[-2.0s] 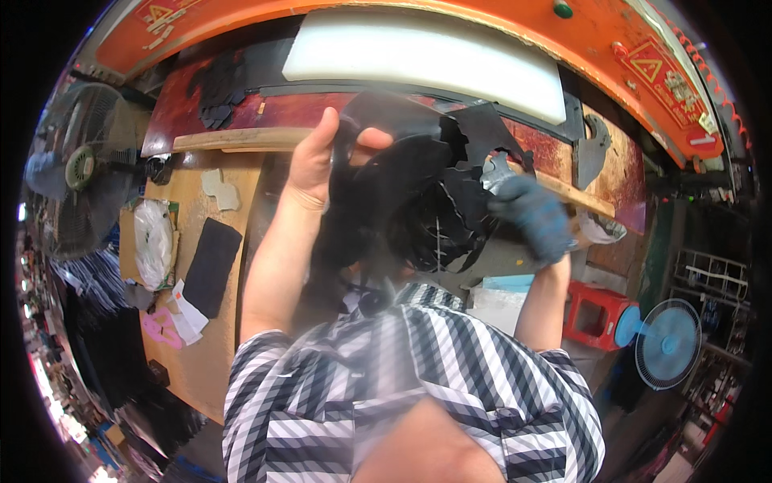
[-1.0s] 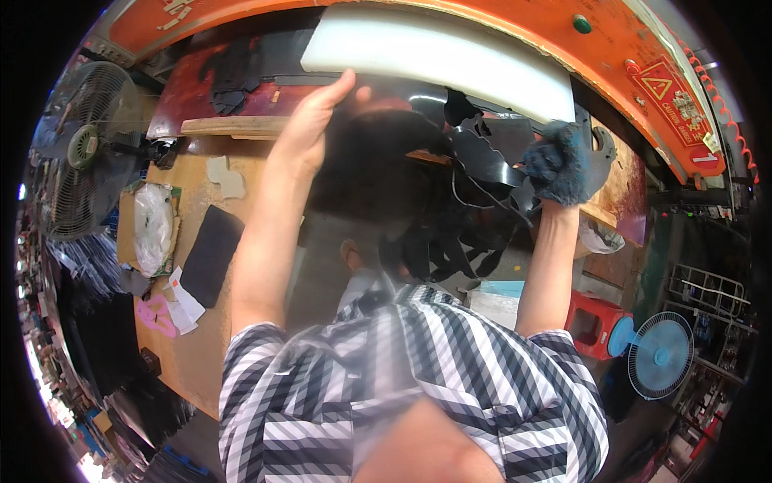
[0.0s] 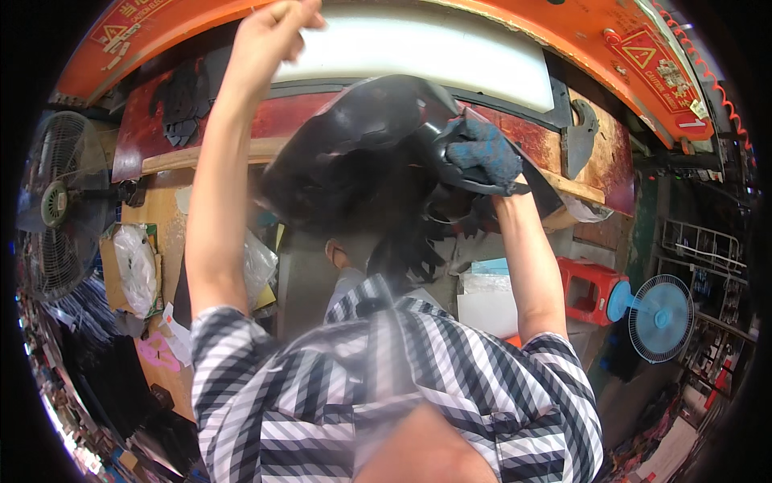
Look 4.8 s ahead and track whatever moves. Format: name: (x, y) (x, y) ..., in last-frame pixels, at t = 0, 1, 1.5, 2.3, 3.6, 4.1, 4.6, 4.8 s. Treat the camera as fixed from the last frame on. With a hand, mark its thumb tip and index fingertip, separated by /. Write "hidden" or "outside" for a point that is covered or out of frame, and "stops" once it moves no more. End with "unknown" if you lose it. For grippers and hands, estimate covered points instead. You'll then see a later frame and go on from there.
black leather sheet with cut-out holes: (386, 169) (406, 174) (418, 225) (451, 285) (493, 269) (525, 292) (539, 293) (534, 293)
left hand: (318, 22)/(320, 36) (405, 171)/(405, 125) (440, 193)/(435, 213) (488, 245)/(481, 251) (424, 184)/(425, 151) (505, 262)/(495, 228) (540, 241)/(532, 250) (534, 249)/(515, 257)
right hand: (449, 158)/(441, 147) (469, 134)/(455, 124) (478, 216)/(474, 201) (476, 272)/(493, 261) (555, 308)/(557, 304) (599, 320)/(602, 307) (590, 310)/(590, 306) (572, 298)/(573, 297)

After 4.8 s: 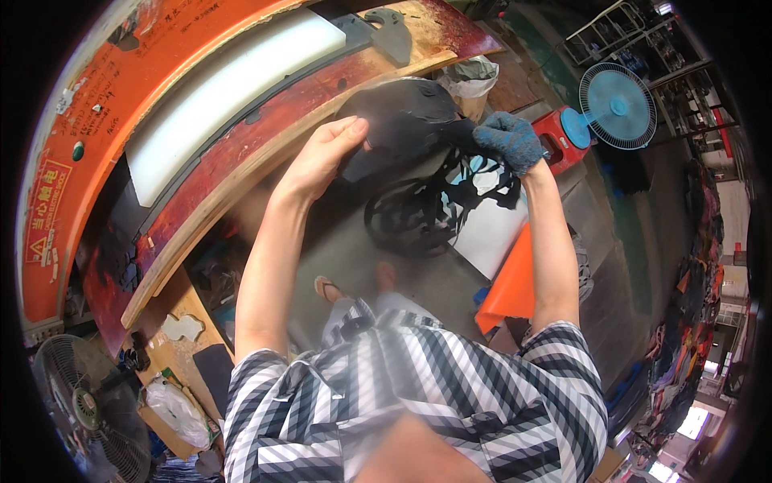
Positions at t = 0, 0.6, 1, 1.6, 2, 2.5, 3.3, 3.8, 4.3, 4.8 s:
black leather sheet with cut-out holes: (428, 157) (381, 219) (410, 177) (417, 173) (417, 190) (365, 219) (364, 220) (352, 233) (352, 227) (342, 212)
small black leather piece: hidden hidden hidden (235, 218) (117, 275) (124, 276) hidden hidden hidden hidden
left hand: (362, 122)/(367, 143) (372, 150)/(375, 172) (347, 178)/(356, 200) (221, 237)/(236, 253) (88, 266)/(104, 264) (112, 278)/(116, 267) (110, 244)/(106, 241) (119, 238)/(119, 232) (103, 254)/(105, 248) (130, 208)/(136, 205)
right hand: (479, 135)/(481, 134) (396, 173)/(404, 150) (450, 149)/(443, 150) (494, 126)/(482, 120) (504, 122)/(495, 118) (478, 139)/(466, 134) (460, 157)/(445, 152) (458, 164)/(443, 157) (452, 162)/(441, 157) (442, 149)/(429, 144)

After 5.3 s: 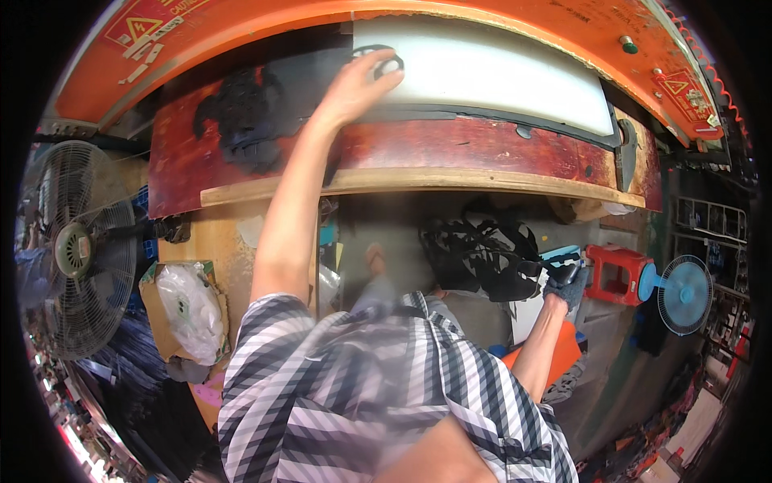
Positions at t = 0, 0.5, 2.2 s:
black leather sheet with cut-out holes: (485, 254) (482, 241) (414, 233)
small ring-shaped metal cutting die: (378, 62) (358, 69) hidden
left hand: (394, 71)/(389, 55) (376, 93)/(363, 74) (358, 73)/(372, 79)
right hand: (585, 270)/(580, 260) (583, 240)/(573, 238) (546, 184)/(548, 192)

